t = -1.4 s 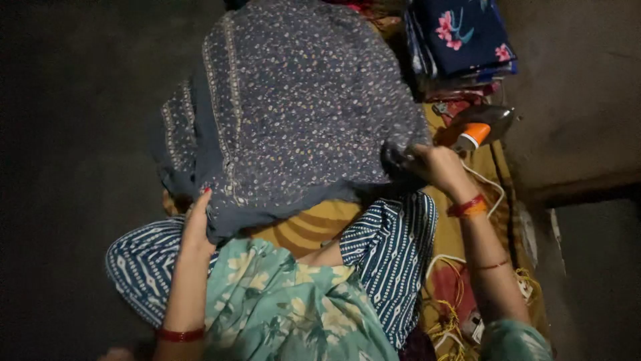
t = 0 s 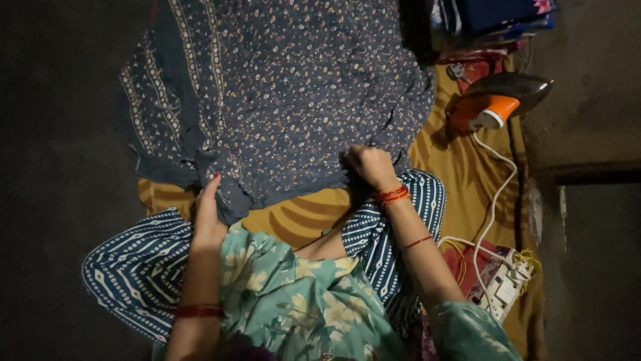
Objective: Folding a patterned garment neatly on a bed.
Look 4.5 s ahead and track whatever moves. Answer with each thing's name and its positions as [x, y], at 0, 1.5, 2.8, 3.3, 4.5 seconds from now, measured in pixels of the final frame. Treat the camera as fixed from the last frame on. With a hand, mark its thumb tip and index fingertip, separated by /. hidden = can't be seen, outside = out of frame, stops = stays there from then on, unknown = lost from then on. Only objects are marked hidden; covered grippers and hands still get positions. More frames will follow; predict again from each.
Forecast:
dark blue-grey floral patterned garment: [285, 90] [277, 121] [287, 133] [288, 134] [295, 144]
left hand: [215, 177]/[224, 171] [256, 204]/[265, 195] [279, 216]/[273, 203] [280, 222]/[275, 199] [272, 213]/[268, 204]
right hand: [352, 157]/[355, 156] [270, 208]/[271, 191] [295, 203]/[294, 194] [290, 213]/[286, 198] [301, 213]/[300, 210]

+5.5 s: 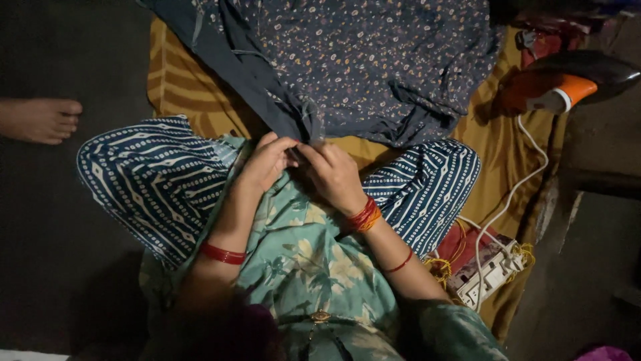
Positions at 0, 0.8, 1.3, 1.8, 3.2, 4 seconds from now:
dark blue-grey floral patterned garment: [340, 55] [347, 53] [355, 55] [358, 61] [380, 51] [379, 53]
left hand: [291, 140]/[293, 138] [263, 77]/[261, 79] [241, 35]/[247, 33] [215, 35]/[227, 38] [322, 88]/[326, 86] [285, 27]/[301, 25]
right hand: [309, 167]/[302, 146] [296, 200]/[279, 183] [315, 196]/[303, 179] [373, 163]/[361, 148] [330, 112]/[342, 101] [348, 157]/[350, 153]

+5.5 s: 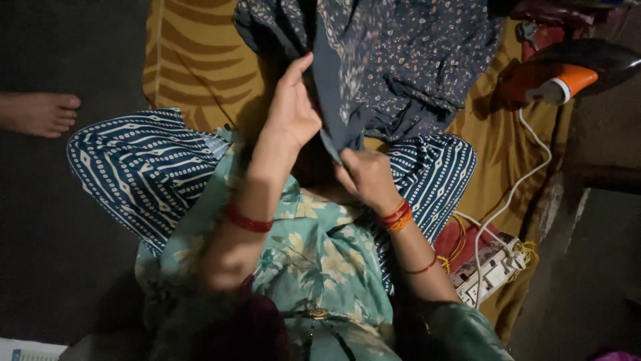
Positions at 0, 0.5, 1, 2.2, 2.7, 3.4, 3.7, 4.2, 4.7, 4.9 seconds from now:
dark blue-grey floral patterned garment: [381, 55] [380, 51] [402, 45] [383, 57] [394, 61] [383, 57] [385, 53] [380, 57] [351, 63] [349, 67]
left hand: [306, 55]/[325, 54] outside [316, 76]/[330, 71] [272, 90]/[281, 99] [351, 150]/[342, 155] [318, 124]/[317, 106] [316, 121]/[321, 112] [282, 68]/[283, 81] [123, 72]/[142, 57] [158, 59]/[165, 59]
right hand: [337, 165]/[350, 164] [405, 152]/[420, 151] [348, 139]/[378, 99] [409, 129]/[418, 121] [429, 107]/[435, 99] [342, 93]/[344, 83] [334, 86]/[336, 77] [363, 108]/[367, 100] [397, 108]/[402, 85] [381, 105]/[384, 95]

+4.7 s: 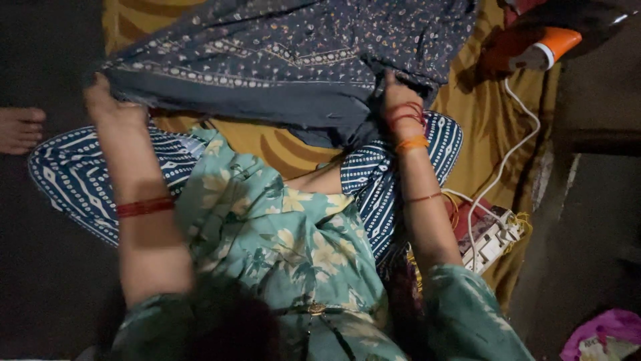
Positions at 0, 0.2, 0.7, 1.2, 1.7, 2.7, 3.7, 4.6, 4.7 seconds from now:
dark blue-grey floral patterned garment: [335, 50] [333, 54] [346, 40] [348, 47] outside outside outside outside outside
left hand: [93, 71]/[112, 54] [128, 55]/[136, 54] [290, 75]/[257, 65] [299, 108]/[305, 105] unknown
right hand: [386, 96]/[390, 71] [370, 93]/[372, 83] [327, 117]/[328, 105] [360, 148]/[347, 132] unknown

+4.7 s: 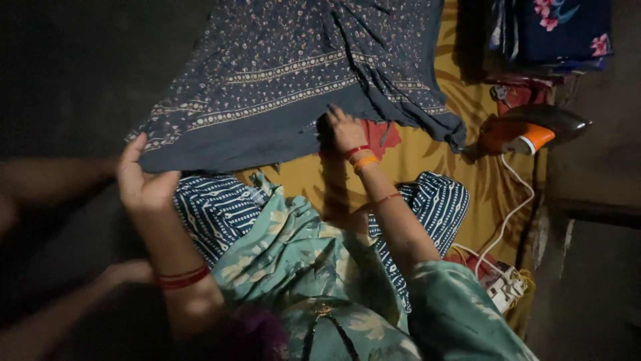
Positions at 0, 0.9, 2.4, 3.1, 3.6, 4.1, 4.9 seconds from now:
dark blue-grey floral patterned garment: [311, 65] [323, 56] [324, 60] [322, 68] [325, 69] [331, 43] [325, 42]
left hand: [141, 137]/[157, 125] outside [360, 111]/[363, 109] [355, 121]/[358, 112] [357, 119]/[358, 109] [351, 121]/[353, 111] [349, 117]/[353, 105]
right hand: [338, 129]/[329, 114] [305, 153]/[304, 150] [377, 122]/[379, 104] [391, 121]/[392, 117] [375, 130]/[375, 124] [372, 134]/[374, 129] [367, 127]/[367, 121]

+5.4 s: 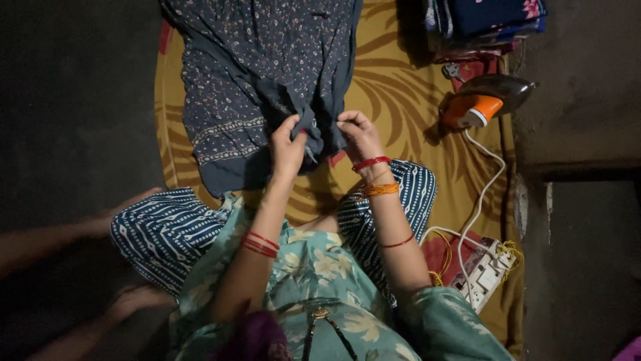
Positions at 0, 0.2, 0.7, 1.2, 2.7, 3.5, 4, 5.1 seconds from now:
dark blue-grey floral patterned garment: [265, 75] [261, 73] [266, 66] [268, 65] [281, 55] [274, 57] [265, 46] [265, 43]
left hand: [303, 132]/[306, 115] [312, 128]/[309, 116] [324, 131]/[317, 125] [320, 130]/[319, 128] [327, 130]/[325, 128] [323, 126]/[320, 122] [313, 112]/[327, 113] [326, 115]/[333, 124]
right hand: [339, 124]/[341, 118] [336, 115]/[338, 109] [327, 121]/[325, 111] [328, 124]/[327, 116] [340, 137]/[339, 131] [340, 126]/[339, 116] [350, 114]/[351, 106] [332, 135]/[339, 117]

